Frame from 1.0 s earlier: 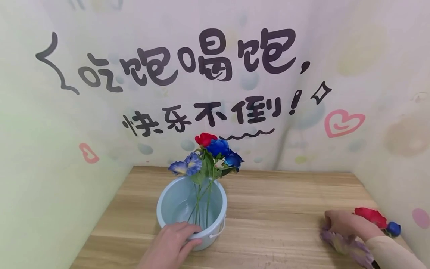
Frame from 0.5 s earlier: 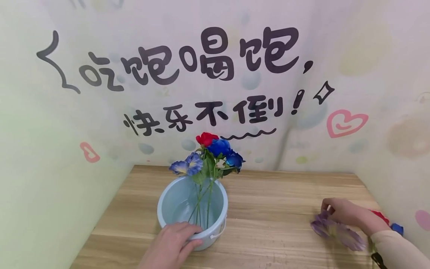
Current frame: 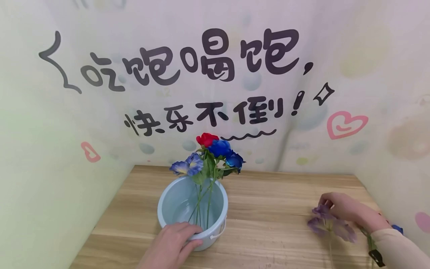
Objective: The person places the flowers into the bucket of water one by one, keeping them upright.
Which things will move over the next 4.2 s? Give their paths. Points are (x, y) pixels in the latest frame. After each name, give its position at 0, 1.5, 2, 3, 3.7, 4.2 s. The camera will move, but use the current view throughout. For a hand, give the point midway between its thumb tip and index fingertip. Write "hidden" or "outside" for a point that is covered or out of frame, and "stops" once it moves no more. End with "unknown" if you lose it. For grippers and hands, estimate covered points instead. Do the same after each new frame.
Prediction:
purple iris flower: hidden (252, 105) (227, 119) (215, 159) (215, 160) (219, 158)

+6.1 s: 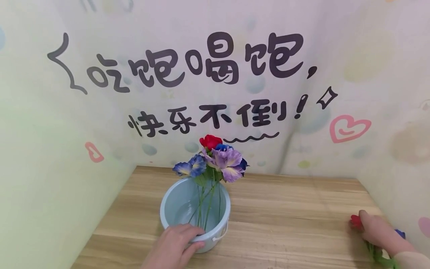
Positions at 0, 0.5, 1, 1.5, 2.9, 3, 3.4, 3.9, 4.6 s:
red rose: hidden (356, 183) (348, 129) (345, 66) (232, 133) (231, 138) (223, 152) (229, 148) (232, 149)

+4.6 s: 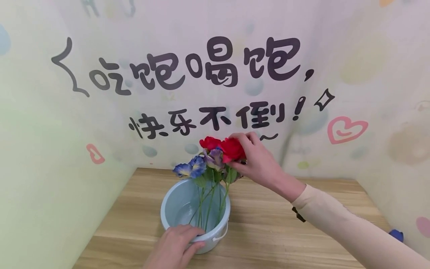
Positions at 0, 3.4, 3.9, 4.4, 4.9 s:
red rose: (232, 150) (246, 153) stops
blue tulip: (396, 235) hidden (339, 136) (305, 101) (259, 100)

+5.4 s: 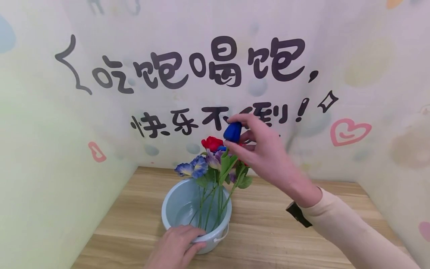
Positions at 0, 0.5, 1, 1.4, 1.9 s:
blue tulip: (232, 133) (222, 156) (221, 159) (225, 158) (229, 157)
right hand: (227, 134) (216, 158) (218, 162) (221, 161) (227, 158)

